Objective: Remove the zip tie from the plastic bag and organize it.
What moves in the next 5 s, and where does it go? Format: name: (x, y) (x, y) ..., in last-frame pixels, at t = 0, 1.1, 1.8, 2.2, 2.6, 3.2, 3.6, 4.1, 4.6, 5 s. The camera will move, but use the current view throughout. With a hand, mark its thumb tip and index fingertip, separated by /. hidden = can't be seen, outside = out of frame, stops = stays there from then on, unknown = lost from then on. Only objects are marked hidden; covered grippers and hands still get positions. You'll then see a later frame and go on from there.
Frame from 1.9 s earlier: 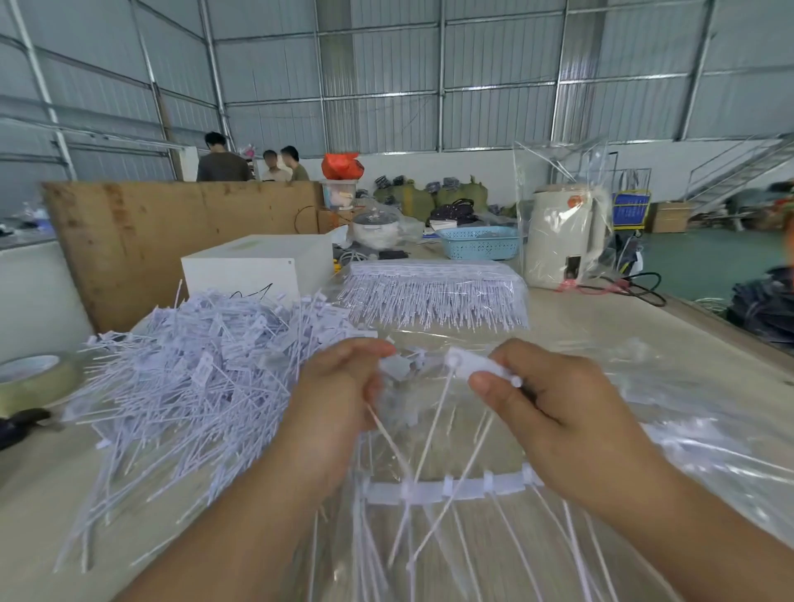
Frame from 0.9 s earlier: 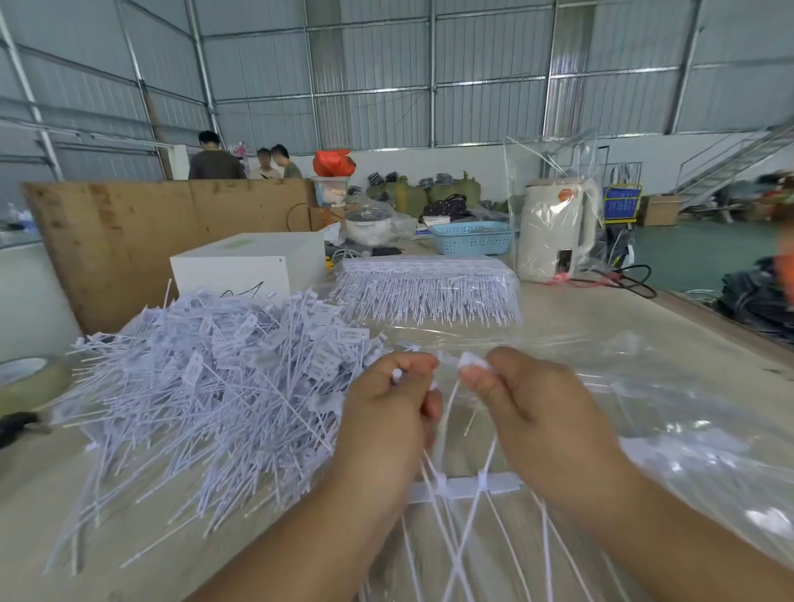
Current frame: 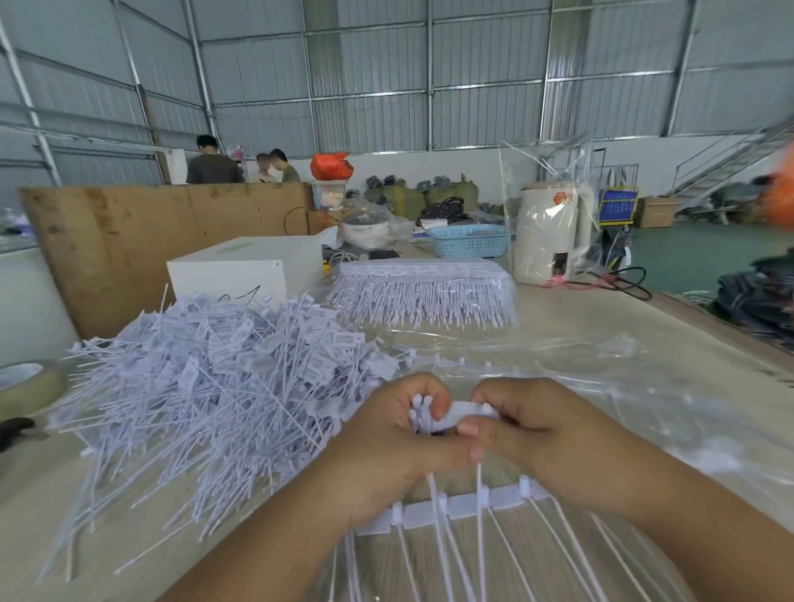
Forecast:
white zip tie strip: (447, 422) (451, 438) (447, 422) (451, 437) (456, 445) (446, 422) (460, 427) (452, 433) (427, 409) (428, 395)
left hand: (486, 466)/(450, 430) (502, 471)/(471, 448) (497, 432)/(481, 423) (494, 469)/(501, 440) (482, 468)/(483, 462) (492, 424)/(482, 425) (480, 449)/(504, 411) (492, 461)/(484, 446) (460, 419)/(442, 414) (458, 381)/(444, 386)
right hand: (457, 425)/(495, 442) (476, 454)/(498, 474) (467, 417)/(452, 371) (459, 462)/(449, 337) (479, 461)/(502, 465) (472, 409)/(457, 384) (495, 476)/(448, 343) (473, 463)/(471, 430) (473, 422)/(509, 444) (480, 357)/(507, 401)

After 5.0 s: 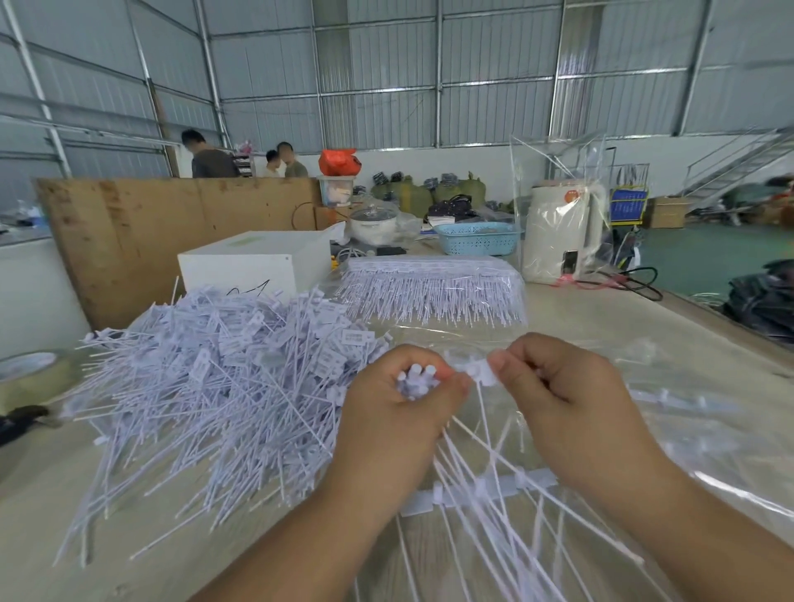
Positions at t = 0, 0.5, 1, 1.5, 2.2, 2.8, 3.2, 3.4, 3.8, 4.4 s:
white zip tie strip: (440, 391) (454, 389) (441, 388) (427, 396) (452, 415) (437, 400) (439, 384) (425, 383) (454, 400) (457, 414)
left hand: (471, 377)/(458, 383) (472, 368)/(452, 366) (472, 399)/(481, 377) (462, 414)/(454, 398) (486, 447)/(497, 410) (457, 429)/(481, 387) (468, 378)/(462, 364) (450, 372)/(447, 363) (488, 407)/(482, 379) (486, 414)/(500, 396)
right hand: (494, 354)/(521, 399) (478, 365)/(502, 411) (477, 388)/(500, 419) (496, 417)/(469, 374) (470, 468)/(463, 329) (469, 413)/(506, 441) (462, 390)/(488, 420) (490, 356)/(504, 378) (465, 442)/(464, 328) (443, 442)/(458, 303)

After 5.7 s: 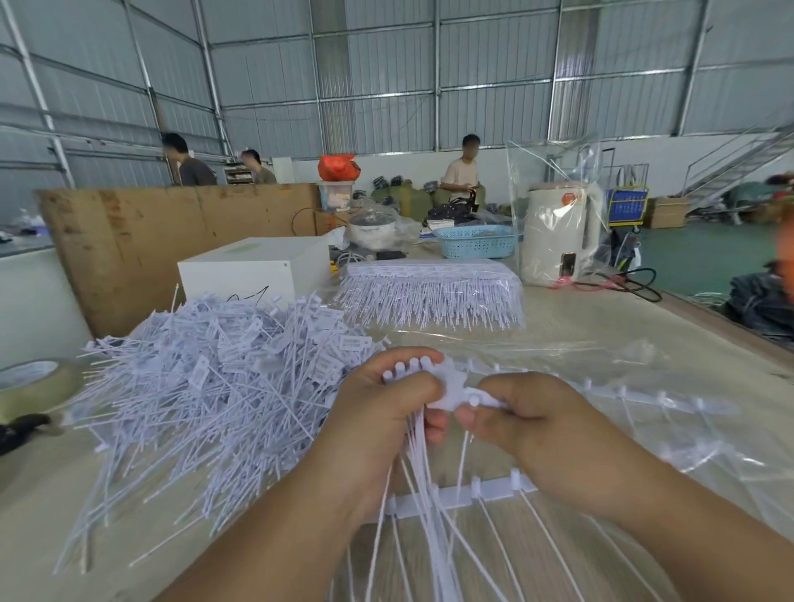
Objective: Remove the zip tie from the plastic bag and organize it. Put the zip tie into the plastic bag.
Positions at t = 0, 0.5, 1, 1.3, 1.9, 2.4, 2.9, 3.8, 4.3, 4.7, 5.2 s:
white zip tie strip: (434, 397) (434, 397) (406, 362) (411, 352) (333, 336) hidden hidden hidden hidden hidden hidden
white zip tie strip: (465, 494) (465, 494) (465, 494) (465, 494) (427, 492) (437, 463) (453, 387) (437, 373) (435, 420) (433, 410) (442, 410)
left hand: (446, 393)/(456, 369) (460, 380)/(452, 359) (444, 363)/(388, 295) (428, 375)/(414, 390) (347, 346)/(307, 306) (387, 374)/(356, 313) (390, 357)/(410, 363) (395, 337)/(418, 339) (413, 369)/(437, 385) (422, 394)/(452, 402) (442, 395)/(457, 403)
right hand: (454, 402)/(459, 432) (454, 371)/(468, 403) (392, 470)/(390, 470) (393, 435)/(376, 442) (443, 476)/(443, 485) (444, 468)/(456, 472) (482, 390)/(468, 388) (443, 383)/(472, 406) (440, 428)/(465, 443) (440, 423)/(456, 437) (442, 425)/(468, 447)

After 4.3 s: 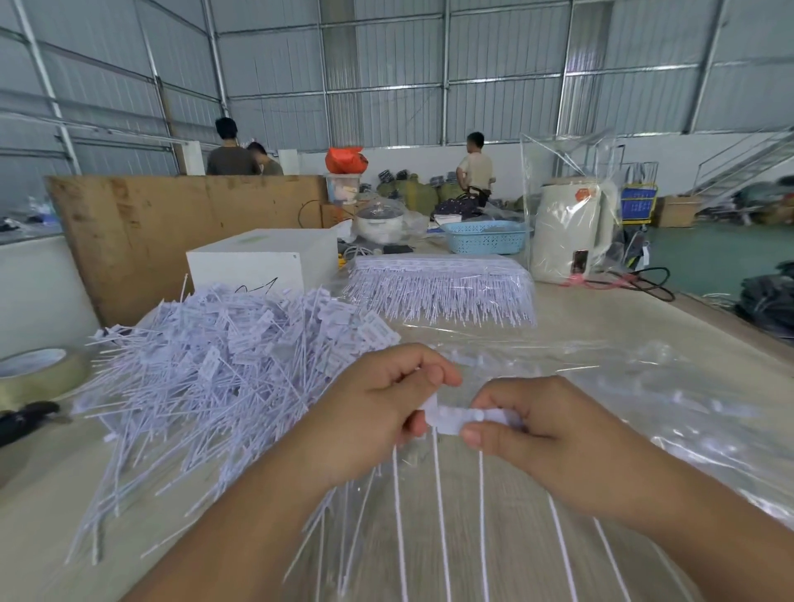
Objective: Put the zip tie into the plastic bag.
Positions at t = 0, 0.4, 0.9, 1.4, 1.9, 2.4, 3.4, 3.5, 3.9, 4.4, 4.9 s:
white zip tie strip: (462, 420) (461, 409) (471, 409) (457, 404) (450, 396) (449, 403) (421, 366) (443, 389) (444, 397) (461, 389) (446, 388)
left hand: (431, 365)/(457, 382) (443, 391)/(475, 400) (464, 393)/(480, 402) (446, 385)/(476, 392) (493, 429)/(430, 419) (506, 407)/(475, 415) (422, 358)/(428, 339) (460, 375)/(476, 353) (476, 414)/(465, 413) (479, 384)/(487, 358) (453, 395)/(460, 368)
right hand: (459, 427)/(486, 442) (460, 422)/(477, 437) (462, 424)/(489, 447) (450, 426)/(470, 388) (462, 407)/(520, 431) (453, 427)/(477, 411) (477, 377)/(490, 385) (462, 409)/(464, 381) (464, 421)/(503, 444) (460, 431)/(454, 395) (459, 432)/(477, 426)

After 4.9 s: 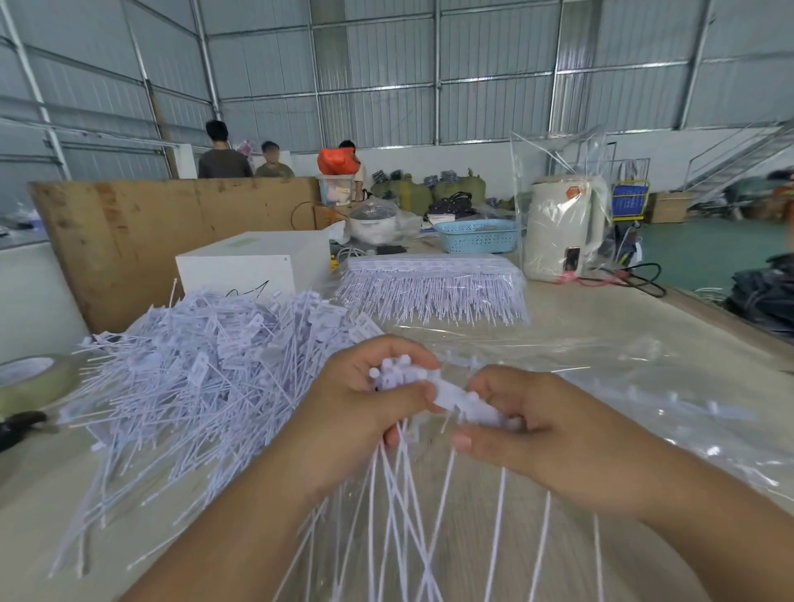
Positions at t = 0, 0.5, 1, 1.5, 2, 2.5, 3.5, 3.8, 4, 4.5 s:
white zip tie strip: (428, 392) (434, 367) (431, 372) (426, 387) (421, 394) (424, 406) (395, 370) (423, 389) (436, 394) (432, 395)
left hand: (441, 397)/(447, 370) (431, 366)/(428, 357) (425, 366)/(424, 356) (447, 398)/(454, 387) (461, 408)/(469, 392) (478, 440)/(476, 414) (420, 366)/(406, 344) (453, 409)/(462, 381) (464, 405)/(467, 384) (447, 412)/(468, 377)
right hand: (447, 435)/(465, 428) (471, 342)/(508, 391) (440, 370)/(470, 406) (446, 398)/(468, 413) (466, 408)/(474, 281) (429, 399)/(459, 288) (448, 348)/(468, 377) (440, 420)/(454, 300) (457, 435)/(474, 289) (450, 422)/(491, 440)

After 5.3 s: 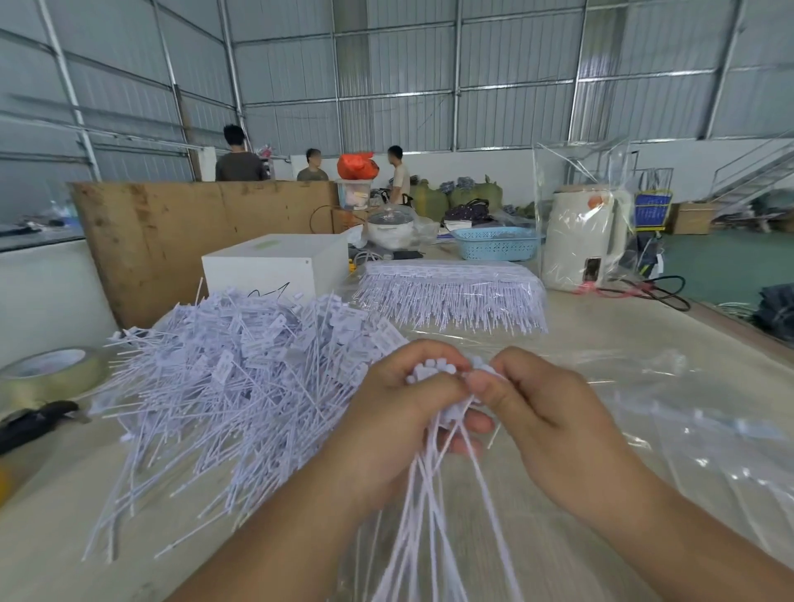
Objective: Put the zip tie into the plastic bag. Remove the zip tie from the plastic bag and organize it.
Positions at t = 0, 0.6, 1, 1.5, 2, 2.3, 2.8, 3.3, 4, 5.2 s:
white zip tie strip: (444, 397) (410, 355) (421, 358) (364, 317) hidden hidden hidden hidden hidden hidden
white zip tie strip: (633, 403) (633, 403) (633, 403) (633, 403) (633, 403) (633, 403) (595, 382) (562, 404) (557, 402) (503, 429)
clear plastic bag: (633, 432) (633, 432) (633, 432) (602, 418) (596, 414) (622, 429) (588, 438) (576, 433) (593, 432) (593, 432)
left hand: (476, 389)/(475, 370) (438, 357)/(393, 284) (464, 385)/(459, 420) (367, 321)/(323, 311) (457, 447)/(444, 414) (414, 416)/(429, 397) (425, 391)/(421, 376) (384, 421)/(412, 410) (456, 431)/(433, 420) (432, 396)/(455, 399)
right hand: (476, 378)/(502, 413) (383, 476)/(384, 457) (401, 453)/(392, 461) (481, 427)/(489, 432) (496, 441)/(500, 452) (511, 431)/(516, 429) (583, 416)/(601, 430) (633, 450)/(639, 464) (458, 426)/(455, 429) (518, 434)/(530, 441)

